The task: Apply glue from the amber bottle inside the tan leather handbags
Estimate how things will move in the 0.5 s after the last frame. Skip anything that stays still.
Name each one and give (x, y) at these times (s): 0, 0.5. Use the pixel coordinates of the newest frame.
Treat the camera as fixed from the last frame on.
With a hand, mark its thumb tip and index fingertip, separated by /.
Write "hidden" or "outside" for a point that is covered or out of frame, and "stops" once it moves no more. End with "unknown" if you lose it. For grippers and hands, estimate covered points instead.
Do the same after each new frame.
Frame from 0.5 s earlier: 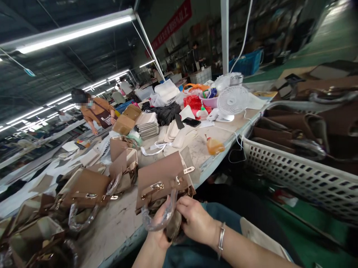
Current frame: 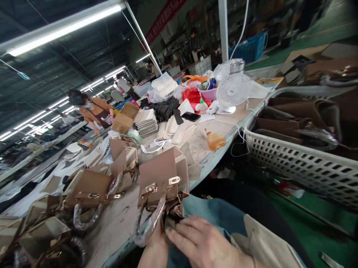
right hand: (185, 243)/(170, 230) (218, 142)/(231, 132)

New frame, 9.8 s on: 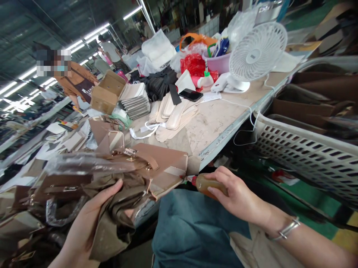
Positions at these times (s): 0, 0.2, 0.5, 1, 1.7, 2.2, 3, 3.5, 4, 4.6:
tan leather handbag: (140, 175) (147, 157) (151, 156) (149, 155) (149, 151) (152, 150) (152, 150) (151, 151) (154, 148) (165, 142)
amber glue bottle with red cap: (211, 185) (211, 185) (213, 183) (211, 187) (215, 170) (212, 173) (213, 170) (212, 187) (212, 175) (216, 162)
left hand: (127, 183)/(133, 174) (136, 165)/(139, 160) (143, 157)/(144, 155) (144, 155)/(145, 150) (148, 150)/(150, 145) (149, 150)/(149, 147) (149, 152)/(150, 146) (148, 152)/(149, 148) (151, 146)/(153, 142) (163, 129)/(164, 129)
right hand: (214, 187)/(205, 179) (213, 190)/(205, 183) (221, 192)/(210, 184) (222, 196)/(207, 192) (221, 177)/(213, 173) (217, 177)/(209, 171) (221, 181)/(208, 174) (218, 192)/(209, 185) (221, 184)/(212, 179) (223, 168)/(213, 164)

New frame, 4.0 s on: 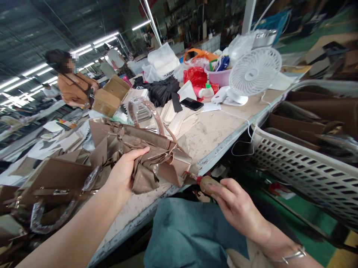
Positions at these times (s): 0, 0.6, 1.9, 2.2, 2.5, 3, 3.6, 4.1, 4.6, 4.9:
tan leather handbag: (154, 155) (165, 149) (168, 147) stops
amber glue bottle with red cap: (210, 186) (214, 173) (213, 168) (215, 162) (215, 163) (218, 158) (218, 171) (219, 167) (218, 174) (219, 176)
left hand: (151, 153)/(153, 149) (164, 137)/(165, 136) (168, 135)/(169, 133) (169, 134)/(169, 132) (170, 134)/(171, 131) (171, 133)/(171, 132) (169, 134)/(170, 133) stops
right hand: (219, 195)/(210, 189) (221, 179)/(211, 175) (220, 175)/(210, 171) (224, 171)/(211, 167) (225, 172)/(212, 167) (225, 166)/(218, 160) (218, 164)/(219, 161) (222, 160)/(219, 158) (218, 168)/(218, 163) (218, 169)/(216, 164)

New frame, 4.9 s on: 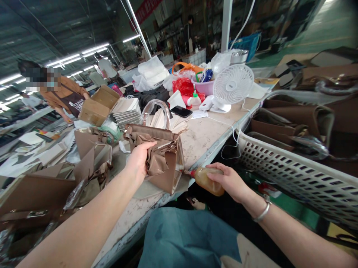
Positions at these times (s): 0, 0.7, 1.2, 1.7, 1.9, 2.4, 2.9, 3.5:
amber glue bottle with red cap: (209, 181) (207, 178) (208, 169) (207, 163) (208, 169) (207, 167) (208, 162) (208, 163)
right hand: (207, 174)/(205, 169) (207, 174)/(205, 168) (210, 162)/(209, 157) (211, 155)/(210, 152) (210, 160)/(210, 158) (211, 159)/(210, 156) (213, 153)/(210, 151) (211, 156)/(210, 151)

